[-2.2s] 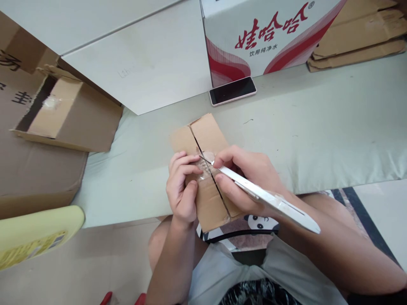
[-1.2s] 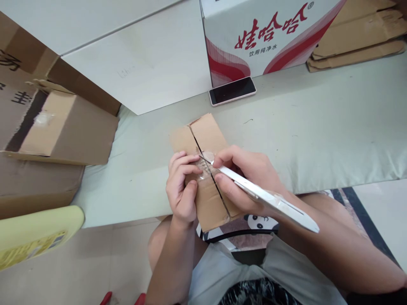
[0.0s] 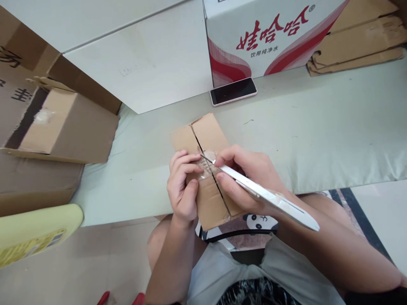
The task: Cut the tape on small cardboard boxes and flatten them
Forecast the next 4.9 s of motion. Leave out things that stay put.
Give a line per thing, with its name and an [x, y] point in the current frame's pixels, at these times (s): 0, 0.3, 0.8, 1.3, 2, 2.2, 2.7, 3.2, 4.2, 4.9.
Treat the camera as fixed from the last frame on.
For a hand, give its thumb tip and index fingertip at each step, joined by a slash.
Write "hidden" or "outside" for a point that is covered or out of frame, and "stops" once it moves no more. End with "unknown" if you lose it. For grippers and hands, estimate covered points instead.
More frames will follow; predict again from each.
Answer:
white utility knife: [263, 192] [263, 193] [263, 193] [264, 193] [271, 186] [280, 186] [257, 188] [245, 188] [259, 188] [312, 196]
right hand: [217, 176]/[217, 173] [218, 176]/[218, 171] [217, 176]/[217, 173] [217, 176]/[217, 173] [221, 168]/[222, 163] [224, 164]/[224, 161] [217, 167]/[213, 165] [213, 167]/[209, 164] [217, 171]/[217, 172] [241, 184]/[246, 196]

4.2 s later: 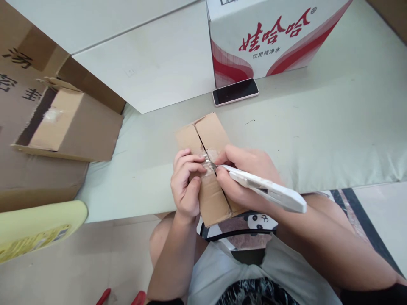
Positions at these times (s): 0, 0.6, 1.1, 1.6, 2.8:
small brown cardboard box: [212, 169] [211, 171] [192, 155] [180, 139] [197, 140]
white utility knife: [259, 186] [311, 192] [272, 154] [251, 156] [266, 145]
left hand: [198, 174]/[206, 175] [196, 174]/[203, 174] [164, 165]/[167, 165] [155, 168]/[170, 154] [170, 164]/[161, 156]
right hand: [219, 168]/[219, 170] [243, 181]/[247, 193] [237, 135]/[236, 140] [222, 158]/[232, 143] [234, 140]/[247, 132]

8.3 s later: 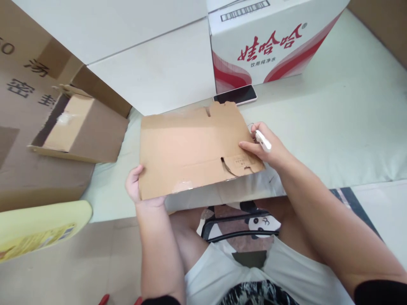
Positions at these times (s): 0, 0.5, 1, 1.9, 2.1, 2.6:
small brown cardboard box: [198, 151] [203, 151] outside [333, 52] stops
white utility knife: [262, 140] [295, 141] outside [363, 91] [284, 140] [229, 174]
right hand: [238, 146]/[253, 134] [246, 146]/[247, 148] [366, 163]/[371, 163] [326, 93]/[349, 81] [257, 135]/[266, 129] [217, 169]/[215, 163]

